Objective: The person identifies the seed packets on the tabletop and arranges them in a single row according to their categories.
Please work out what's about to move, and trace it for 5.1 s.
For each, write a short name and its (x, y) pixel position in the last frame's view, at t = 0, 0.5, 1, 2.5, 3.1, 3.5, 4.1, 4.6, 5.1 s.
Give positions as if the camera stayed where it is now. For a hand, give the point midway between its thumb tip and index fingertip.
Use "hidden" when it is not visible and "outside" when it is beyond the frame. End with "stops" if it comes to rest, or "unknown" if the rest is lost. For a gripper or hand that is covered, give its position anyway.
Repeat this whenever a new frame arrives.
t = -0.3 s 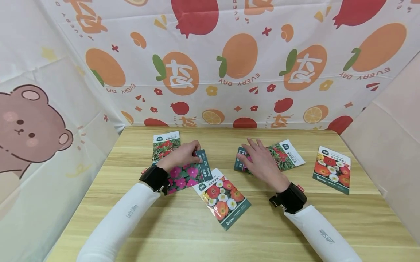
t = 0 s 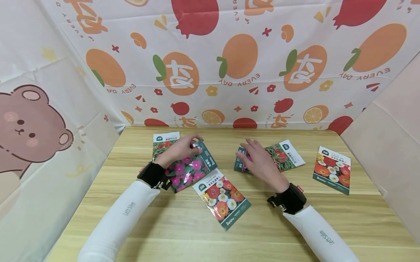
pink flower seed packet: (190, 167) (202, 145) (210, 140) (217, 164) (203, 149) (190, 157) (188, 158) (191, 165) (194, 172)
red and white poppy seed packet: (222, 198) (222, 198) (222, 198) (222, 198) (222, 198) (222, 198) (222, 198) (239, 193) (245, 188)
left hand: (199, 147) (189, 125) (186, 130) (207, 153) (185, 150) (172, 158) (170, 161) (173, 167) (177, 173)
right hand: (238, 150) (235, 145) (232, 150) (233, 150) (231, 151) (222, 163) (219, 189) (238, 185) (244, 180)

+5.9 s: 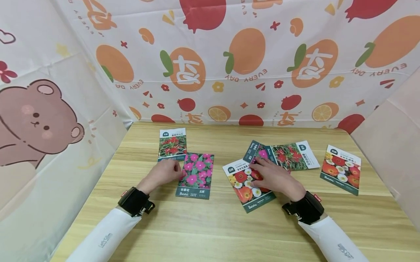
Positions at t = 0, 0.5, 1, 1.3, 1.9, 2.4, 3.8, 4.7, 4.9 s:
pink flower seed packet: (265, 158) (265, 158) (265, 158) (265, 158) (265, 158) (268, 160) (251, 145) (232, 146) (230, 144)
left hand: (177, 175) (178, 154) (183, 151) (200, 171) (194, 167) (207, 151) (209, 142) (213, 145) (212, 146)

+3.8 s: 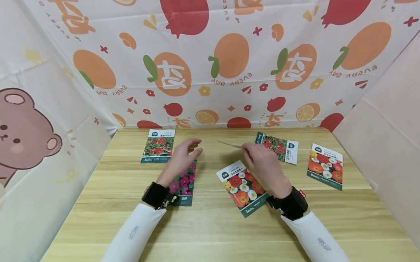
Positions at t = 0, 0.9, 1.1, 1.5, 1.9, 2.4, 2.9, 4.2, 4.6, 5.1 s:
pink flower seed packet: (239, 147) (221, 149) (219, 147) (214, 144) (209, 141) (206, 143) (207, 146) (218, 156) (214, 166) (214, 178)
red and white poppy seed packet: (243, 188) (243, 188) (243, 188) (243, 188) (244, 188) (249, 186) (261, 181) stops
left hand: (198, 145) (202, 149) (201, 150) (196, 149) (190, 146) (187, 148) (188, 153) (199, 161) (197, 155) (187, 152)
right hand: (241, 151) (230, 167) (229, 168) (232, 161) (234, 173) (241, 182) (254, 177) (233, 134) (230, 144) (227, 155)

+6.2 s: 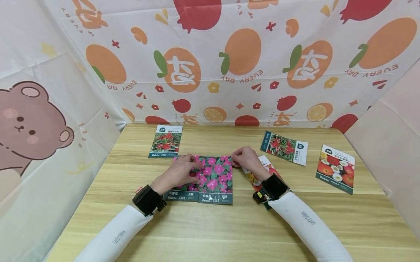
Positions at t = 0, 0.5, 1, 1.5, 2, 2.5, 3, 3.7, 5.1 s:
red and white poppy seed packet: (266, 181) (266, 181) (266, 181) (266, 181) (266, 181) (266, 181) (266, 181) (267, 182) (253, 171)
left hand: (199, 179) (195, 179) (193, 180) (196, 179) (204, 185) (205, 171) (200, 152) (200, 153) (228, 157)
right hand: (230, 159) (227, 159) (225, 159) (247, 153) (262, 154) (266, 155) (263, 163) (258, 165) (259, 148)

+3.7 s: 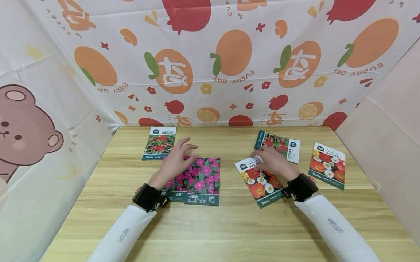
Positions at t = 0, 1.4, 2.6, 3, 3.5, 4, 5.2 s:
red and white poppy seed packet: (261, 180) (247, 170) (237, 168) (237, 170) (240, 174) (237, 178) (237, 181)
left hand: (194, 153) (222, 158) (220, 161) (221, 161) (208, 152) (202, 151) (200, 153)
right hand: (252, 165) (252, 147) (250, 157) (250, 159) (253, 165) (248, 169) (249, 175)

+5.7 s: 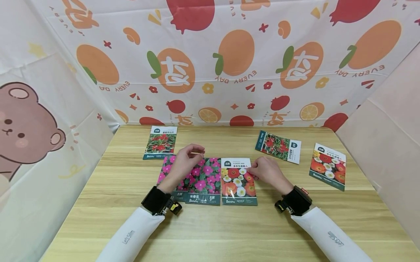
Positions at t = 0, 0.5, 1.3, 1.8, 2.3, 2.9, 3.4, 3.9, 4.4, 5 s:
red and white poppy seed packet: (327, 166) (327, 166) (327, 166) (327, 166) (328, 167) (330, 167) (330, 165) (328, 164) (329, 158) (300, 159)
left hand: (201, 154) (200, 154) (185, 149) (181, 149) (178, 149) (178, 150) (180, 150) (179, 149) (183, 144) (211, 144)
right hand: (250, 176) (251, 174) (308, 149) (333, 156) (334, 166) (334, 167) (341, 166) (348, 157) (348, 148) (313, 145)

